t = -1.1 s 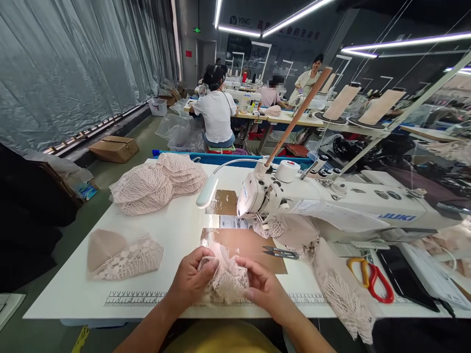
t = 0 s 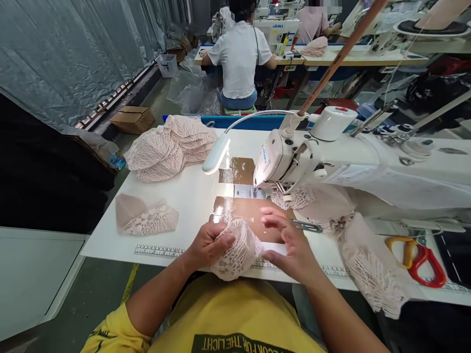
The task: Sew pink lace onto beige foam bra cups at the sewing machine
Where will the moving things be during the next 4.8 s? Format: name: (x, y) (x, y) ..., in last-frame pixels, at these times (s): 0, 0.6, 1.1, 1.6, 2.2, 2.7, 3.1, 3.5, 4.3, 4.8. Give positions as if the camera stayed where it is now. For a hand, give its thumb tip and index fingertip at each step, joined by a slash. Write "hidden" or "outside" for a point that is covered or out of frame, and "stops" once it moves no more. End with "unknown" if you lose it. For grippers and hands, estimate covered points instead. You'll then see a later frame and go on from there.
pink lace bra cup: (235, 250) (235, 259) (238, 253) (241, 236) (253, 235) (237, 236) (236, 259) (234, 259) (235, 264) (237, 264)
left hand: (232, 235)/(222, 249) (239, 256)/(224, 263) (218, 246)/(218, 215) (224, 245)/(236, 236) (224, 254)/(228, 250) (237, 261)/(240, 252) (213, 261)/(216, 225) (229, 273)/(233, 264) (229, 244)/(229, 251) (220, 227)/(231, 241)
right hand: (264, 246)/(264, 220) (249, 259)/(244, 266) (249, 252)/(253, 257) (256, 236)/(251, 237) (266, 227)/(259, 228) (252, 237)/(251, 241) (250, 266)/(250, 268) (243, 248)/(249, 257) (239, 246)/(242, 247) (247, 237)/(250, 242)

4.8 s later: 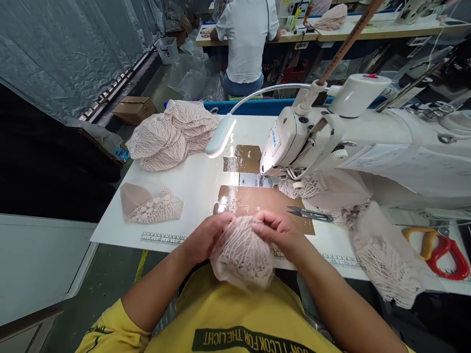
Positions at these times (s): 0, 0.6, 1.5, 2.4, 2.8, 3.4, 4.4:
pink lace bra cup: (242, 252) (251, 225) (248, 255) (215, 190) (241, 192) (241, 187) (237, 181)
left hand: (225, 215)/(236, 230) (239, 246)/(238, 241) (250, 238)/(245, 241) (239, 181)/(236, 190) (266, 206)/(259, 214) (262, 190)/(265, 190) (251, 187)/(255, 176)
right hand: (253, 225)/(256, 231) (279, 209)/(280, 206) (254, 240)/(255, 243) (291, 201)/(285, 203) (270, 205)/(262, 206) (275, 200)/(261, 194) (271, 196)/(259, 189)

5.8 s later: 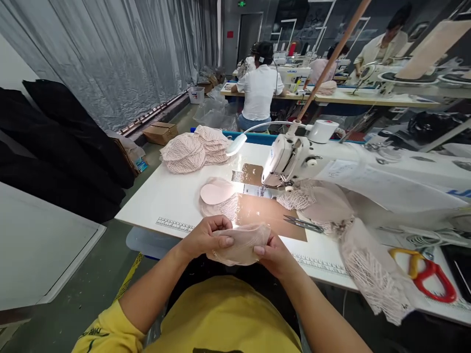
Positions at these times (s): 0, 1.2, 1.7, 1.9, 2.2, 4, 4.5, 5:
pink lace bra cup: (219, 197) (221, 198) (188, 197) stops
pink lace bra cup: (239, 244) hidden (250, 265) (260, 247) (255, 268) (285, 262) (279, 274) (247, 263)
left hand: (234, 242)/(229, 237) (224, 215)/(228, 205) (242, 271)/(254, 241) (231, 235)/(233, 236) (254, 272)/(269, 242) unknown

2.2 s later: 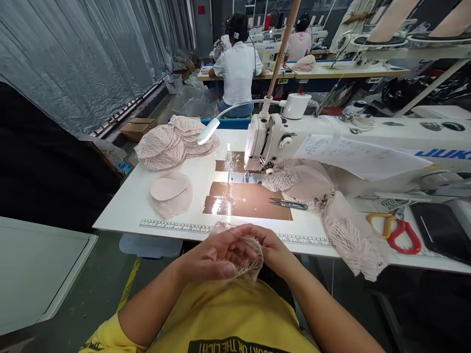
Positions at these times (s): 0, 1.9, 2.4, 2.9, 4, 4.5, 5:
pink lace bra cup: (239, 255) (278, 248) (273, 260) (240, 250) (241, 212) (246, 212) (232, 197)
right hand: (244, 242)/(241, 244) (301, 254)/(286, 237) (278, 255)/(271, 241) (246, 244)/(247, 238) (244, 198)/(248, 204) (248, 198)/(252, 206) (259, 189)/(256, 192)

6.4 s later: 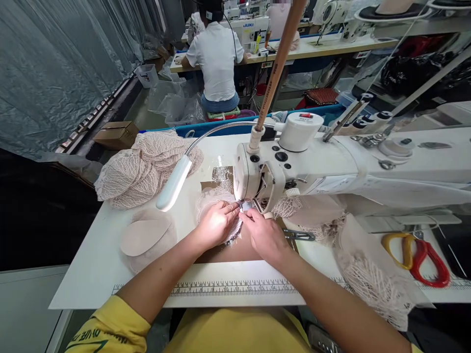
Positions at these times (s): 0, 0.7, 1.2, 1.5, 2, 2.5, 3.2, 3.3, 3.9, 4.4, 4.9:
pink lace bra cup: (218, 216) (218, 207) (231, 262) (231, 252) (222, 239) (216, 232) (216, 232) (215, 232) (215, 232) (215, 233) (215, 228)
left hand: (237, 217)/(243, 211) (224, 214)/(232, 203) (232, 246)/(238, 233) (235, 234)/(241, 220) (229, 226)/(241, 211) (235, 234)/(232, 238) (232, 242)/(244, 238) (232, 242)/(244, 237) (232, 240)/(242, 236) (231, 241)/(241, 230) (227, 234)/(239, 223)
right hand: (252, 224)/(240, 214) (254, 224)/(240, 215) (254, 228)/(240, 223) (253, 226)/(243, 224) (251, 222)/(241, 217) (257, 223)/(245, 220) (263, 249)/(247, 242) (263, 250)/(246, 243) (264, 247)/(248, 240) (260, 245)/(247, 238) (258, 240)/(246, 235)

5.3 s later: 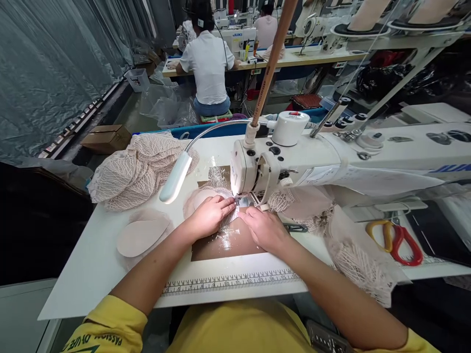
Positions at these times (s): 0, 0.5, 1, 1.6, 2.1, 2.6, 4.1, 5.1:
pink lace bra cup: (210, 209) (209, 204) (209, 202) (214, 222) (218, 227) (218, 230) (218, 212) (216, 209)
left hand: (224, 215)/(235, 206) (226, 214)/(237, 208) (226, 209)/(235, 202) (227, 217)/(224, 216) (231, 220)/(236, 214) (236, 223)/(239, 213) (234, 215)/(238, 211) (233, 226)/(237, 217)

